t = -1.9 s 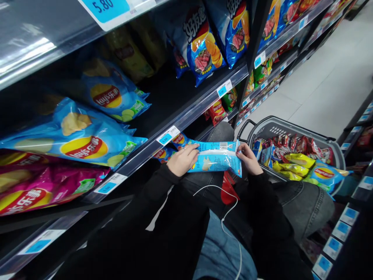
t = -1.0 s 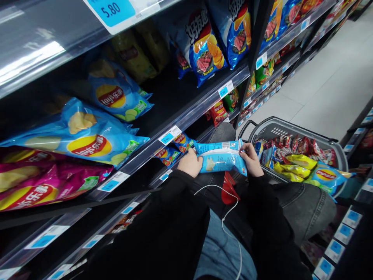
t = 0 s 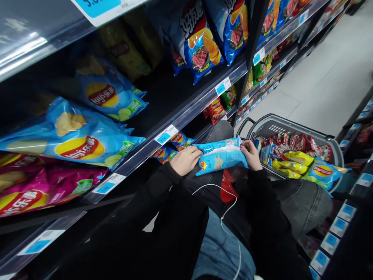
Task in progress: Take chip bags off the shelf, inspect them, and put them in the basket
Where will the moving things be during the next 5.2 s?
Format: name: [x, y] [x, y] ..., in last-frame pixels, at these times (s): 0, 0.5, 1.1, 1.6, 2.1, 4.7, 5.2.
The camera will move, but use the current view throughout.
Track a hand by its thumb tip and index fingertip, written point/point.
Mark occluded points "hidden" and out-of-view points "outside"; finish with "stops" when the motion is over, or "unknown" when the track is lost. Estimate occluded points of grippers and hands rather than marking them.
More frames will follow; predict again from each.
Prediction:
light blue Lay's chip bag: [220, 156] [219, 155] [221, 161] [240, 140] [296, 130] hidden hidden
light blue Lay's chip bag: [75, 141] [75, 141] [75, 141] [75, 141] hidden [96, 136] [104, 142]
left hand: [201, 156]/[202, 156] [198, 149]/[196, 155] [207, 158]/[202, 154] [217, 130]/[211, 129] [266, 110]/[258, 105] [97, 129]/[50, 119] [91, 147]/[65, 139]
right hand: [240, 146]/[242, 146] [240, 146]/[243, 146] [241, 152]/[241, 144] [266, 142]/[264, 138] [324, 145]/[325, 140] unknown

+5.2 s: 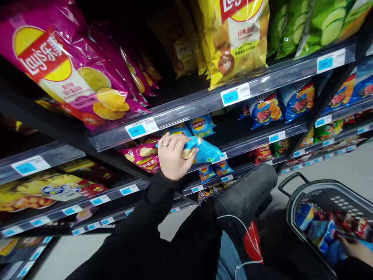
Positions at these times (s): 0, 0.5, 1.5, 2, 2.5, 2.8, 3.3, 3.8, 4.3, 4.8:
light blue Lay's chip bag: [199, 149] [273, 191] [284, 188] [280, 184] [264, 185] [259, 183] [260, 185] [263, 188] stops
left hand: [197, 150]/[192, 143] [268, 198]/[253, 181] [273, 186]/[260, 183] [261, 168]/[254, 173] [249, 164]/[247, 172] [246, 164]/[240, 170] [255, 188]/[255, 167] [261, 199]/[269, 172] [264, 201]/[268, 172] [266, 194]/[263, 184]

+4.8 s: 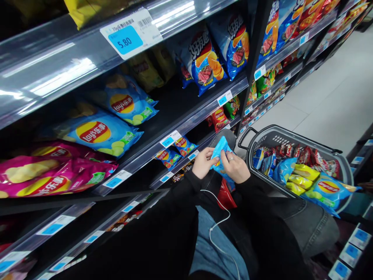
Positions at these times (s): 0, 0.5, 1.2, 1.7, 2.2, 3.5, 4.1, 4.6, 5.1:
light blue Lay's chip bag: [221, 156] [223, 155] [224, 162] [220, 160] [217, 156] [214, 154] [214, 156] [204, 159] [217, 162]
left hand: [221, 160]/[219, 152] [219, 158]/[221, 151] [219, 156]/[223, 153] [214, 152]/[215, 153] [203, 148]/[203, 150] [197, 147]/[194, 150] [194, 145]/[191, 149] [184, 155]/[182, 151] [228, 162]/[229, 158]
right hand: [221, 161]/[220, 152] [224, 158]/[223, 153] [226, 153]/[226, 157] [224, 159]/[224, 161] [233, 159]/[232, 159] [235, 156]/[234, 157] [234, 155]/[233, 156] [225, 163]/[228, 165] [227, 164]/[228, 162]

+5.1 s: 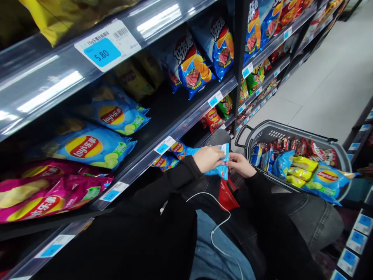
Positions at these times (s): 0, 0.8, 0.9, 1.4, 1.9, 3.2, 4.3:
left hand: [224, 162]/[225, 159] [224, 155]/[222, 154] [225, 157]/[222, 155] [229, 154]/[223, 155] [220, 157]/[218, 156] [204, 162]/[204, 162] [199, 170]/[199, 173]
right hand: [223, 164]/[224, 162] [226, 165]/[229, 162] [225, 165]/[229, 163] [228, 161]/[232, 161] [229, 153]/[231, 161] [231, 152]/[233, 155] [233, 151]/[234, 157]

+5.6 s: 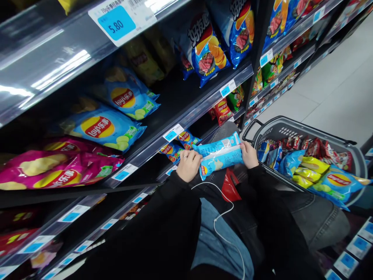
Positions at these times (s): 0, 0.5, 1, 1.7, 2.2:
left hand: [201, 158]/[201, 159] [204, 159]/[203, 161] [215, 165]/[207, 167] [203, 155]/[198, 149] [201, 147]/[195, 150]

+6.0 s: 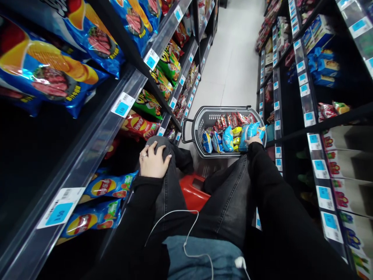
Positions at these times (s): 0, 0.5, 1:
light blue Lay's chip bag: [251, 135] [253, 134] [242, 137]
left hand: [168, 155]/[165, 146] [169, 155]/[164, 146] [181, 158]/[175, 146]
right hand: [246, 141]/[258, 136] [252, 138]/[257, 136] [241, 137]/[248, 139]

